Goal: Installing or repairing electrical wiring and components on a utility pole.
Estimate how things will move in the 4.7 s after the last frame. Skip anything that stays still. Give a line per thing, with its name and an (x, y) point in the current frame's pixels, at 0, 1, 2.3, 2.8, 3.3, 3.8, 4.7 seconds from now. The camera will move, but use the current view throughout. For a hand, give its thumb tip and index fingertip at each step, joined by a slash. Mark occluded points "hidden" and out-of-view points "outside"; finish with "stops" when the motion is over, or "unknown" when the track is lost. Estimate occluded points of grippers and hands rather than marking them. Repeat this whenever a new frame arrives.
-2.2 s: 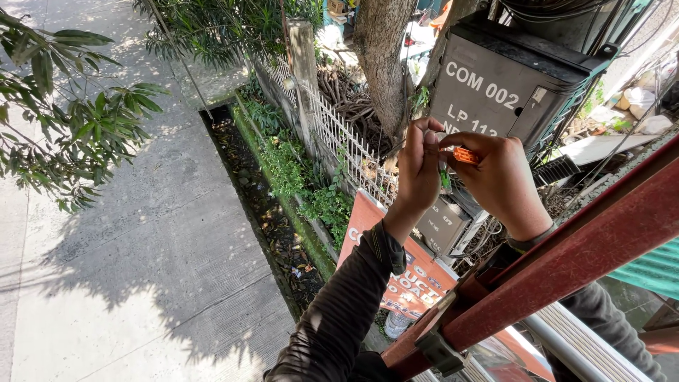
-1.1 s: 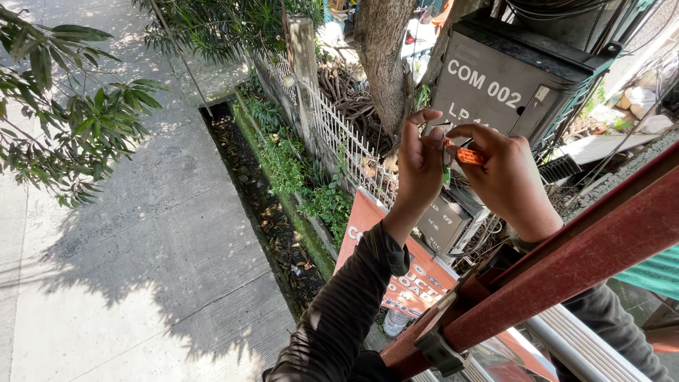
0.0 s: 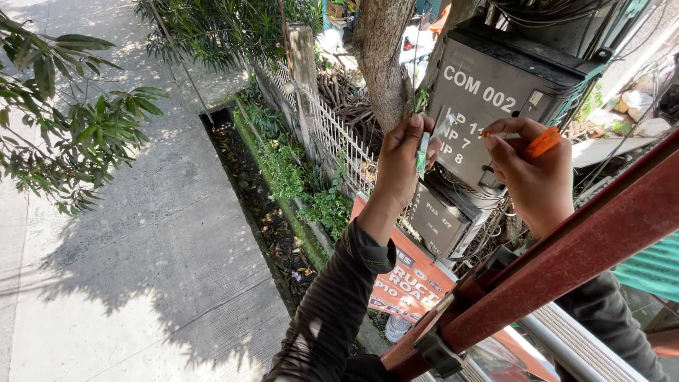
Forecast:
orange plastic fiber guide tool: (541, 143) (528, 142) (549, 152) (540, 150) (558, 138) (550, 145) (444, 198)
green fiber connector: (422, 155) (422, 150) (438, 162) (431, 159) (425, 169) (418, 179) hidden
small clear plastic bag: (430, 143) (428, 142) (439, 153) (432, 153) hidden hidden hidden
thin black fiber cable: (438, 119) (437, 120) (453, 137) (454, 153) (453, 147) (396, 140) (393, 160)
small orange connector cap: (486, 134) (476, 148) (517, 132) (497, 133) (508, 129) (497, 140) hidden
left hand: (416, 119)/(432, 133) (414, 115)/(419, 109) (437, 130)/(447, 144) (421, 126)/(436, 143) (418, 148)/(430, 132) (417, 144)/(427, 150) (412, 149)/(420, 152)
right hand: (491, 139)/(487, 135) (490, 143)/(478, 153) (525, 135)/(513, 131) (507, 135)/(496, 134) (518, 129)/(509, 136) (509, 137)/(498, 144) (442, 188)/(427, 176)

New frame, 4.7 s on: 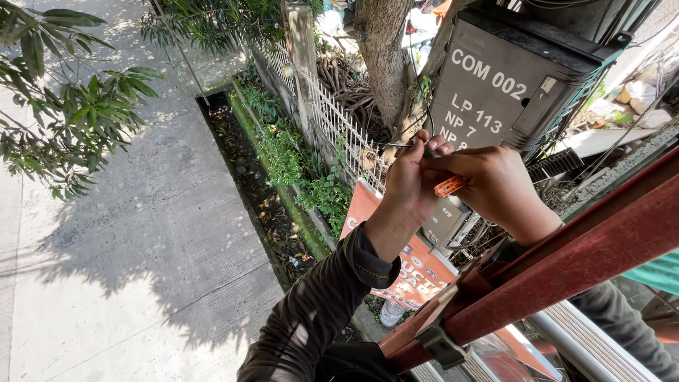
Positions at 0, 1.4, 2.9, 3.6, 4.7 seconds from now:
orange plastic fiber guide tool: (450, 186) (596, 57) (498, 146) (609, 95) (639, 95)
green fiber connector: hidden (561, 42) (456, 158) (517, 110) (583, 58)
small clear plastic bag: hidden (568, 36) (451, 136) (441, 145) (434, 140)
thin black fiber cable: (397, 145) (404, 127) (424, 136) (422, 116) (400, 136)
left hand: (417, 133)/(425, 137) (378, 127)/(395, 138) (440, 134)/(447, 149) (432, 136)/(439, 145) (419, 131)/(434, 135)
right hand: (448, 175)/(433, 162) (588, 67)/(590, 65) (463, 157)/(463, 139) (544, 99)/(539, 103) (591, 86)/(606, 80)

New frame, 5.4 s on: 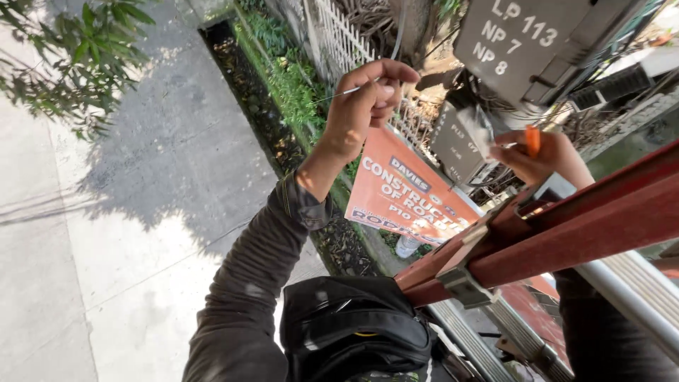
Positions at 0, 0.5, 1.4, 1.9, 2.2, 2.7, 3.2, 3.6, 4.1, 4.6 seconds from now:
orange plastic fiber guide tool: (533, 141) (544, 79) (562, 47) (494, 114) (589, 79) (621, 53) (608, 58) (600, 55) (615, 46) (643, 32)
thin black fiber cable: (352, 90) (458, 95) (474, 69) (452, 65) (459, 64) (460, 55) (434, 49) (458, 73) (470, 66) (481, 18)
small orange connector cap: hidden hidden hidden hidden hidden (523, 47) (502, 49) (498, 56) (513, 56) (531, 39)
left hand: (394, 81)/(410, 82) (476, 110)/(468, 119) (472, 81)/(477, 75) (431, 51)/(454, 61) (436, 38)/(458, 60) (503, 68)/(510, 45) (481, 57)/(487, 49) (486, 66)/(482, 64) (491, 72)/(489, 58) (481, 29)/(508, 11)
right hand: (498, 153)/(503, 155) (483, 108)/(475, 89) (484, 69)/(480, 59) (461, 112)/(455, 90) (499, 98)/(495, 84) (539, 56)/(527, 49) (524, 58)/(510, 42) (522, 57)/(510, 57) (533, 55)/(520, 59) (555, 37)/(541, 45)

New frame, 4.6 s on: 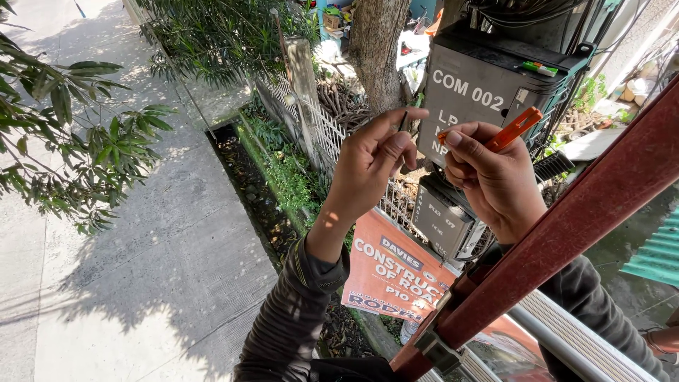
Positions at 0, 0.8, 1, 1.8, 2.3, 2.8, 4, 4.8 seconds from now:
orange plastic fiber guide tool: (512, 131) (506, 115) (502, 115) (501, 122) (501, 127) (501, 128) (492, 134) (456, 170)
thin black fiber cable: (403, 124) (419, 130) (418, 130) (418, 130) (419, 131) (424, 133) (428, 134) (410, 173)
small orange connector cap: (442, 136) (430, 126) (427, 128) (425, 130) (427, 131) (433, 132) (434, 133) (416, 173)
left hand: (404, 131)/(422, 119) (411, 133)/(419, 128) (414, 136)/(419, 129) (414, 133)/(417, 127) (416, 133)/(417, 128) (420, 136)/(422, 130) (425, 137)/(422, 132) (410, 177)/(408, 173)
right hand: (457, 134)/(451, 139) (447, 121)/(440, 126) (445, 123)/(438, 129) (443, 129)/(436, 133) (444, 133)/(434, 132) (436, 139)/(434, 136) (434, 141)/(436, 139) (418, 178)/(418, 174)

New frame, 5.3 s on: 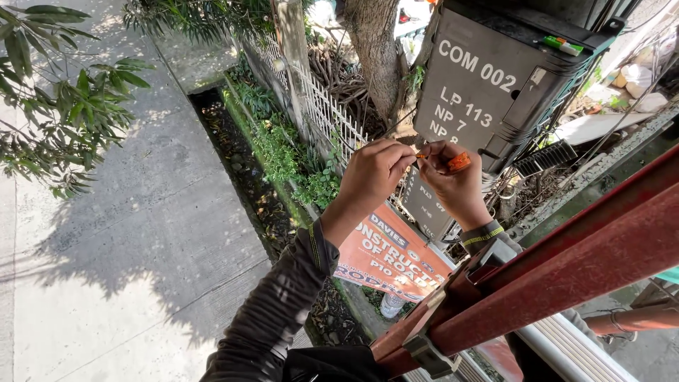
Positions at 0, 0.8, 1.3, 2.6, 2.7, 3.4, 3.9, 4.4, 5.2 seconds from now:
orange plastic fiber guide tool: (457, 162) (477, 157) (471, 158) (466, 155) (467, 153) (468, 152) (478, 157) stops
small orange connector cap: (420, 156) (425, 147) (428, 150) (421, 151) (422, 149) (423, 148) (435, 159) stops
left hand: (413, 159)/(410, 154) (415, 147)/(412, 147) (422, 154)/(417, 152) (413, 158)/(409, 156) (409, 157)/(404, 157) (409, 157)/(410, 158) (419, 167)/(420, 171) (421, 169)/(416, 173) (426, 173)/(419, 173)
right hand: (419, 161)/(421, 159) (431, 156)/(430, 143) (430, 154)/(427, 150) (425, 153)/(424, 152) (424, 151)/(424, 151) (444, 153)/(422, 148) (441, 163)/(433, 157) (437, 167)/(432, 159) (440, 159)/(434, 157)

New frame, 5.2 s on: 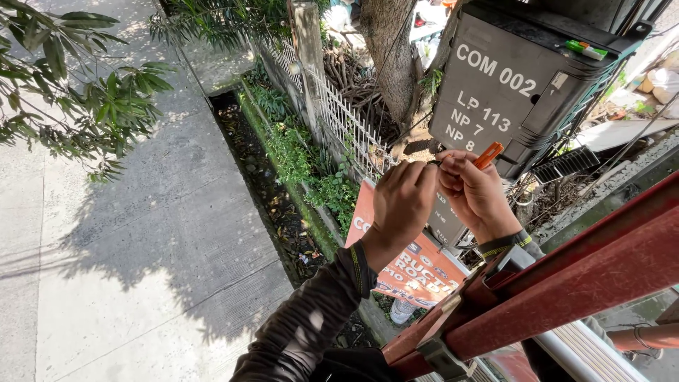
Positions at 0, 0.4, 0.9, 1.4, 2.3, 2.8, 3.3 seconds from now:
orange plastic fiber guide tool: (486, 157) (488, 160) (476, 166) (473, 178) (454, 155) (451, 152) (464, 136)
thin black fiber cable: (434, 163) (436, 162) (435, 162) (435, 155) (441, 146) (446, 140) (451, 145)
small orange connector cap: (446, 160) (448, 160) (444, 158) (444, 147) (448, 137) hidden hidden
left hand: (436, 175)/(430, 174) (439, 172)/(433, 171) (429, 166)/(425, 163) (429, 159)/(427, 153) (432, 153)/(436, 152) (438, 147)/(438, 139) (450, 153)/(445, 150)
right hand: (451, 160)/(445, 158) (455, 164)/(446, 159) (473, 165)/(446, 161) (483, 165)/(452, 164) (470, 148)/(462, 139) (459, 148)/(449, 136) (468, 144)/(458, 128)

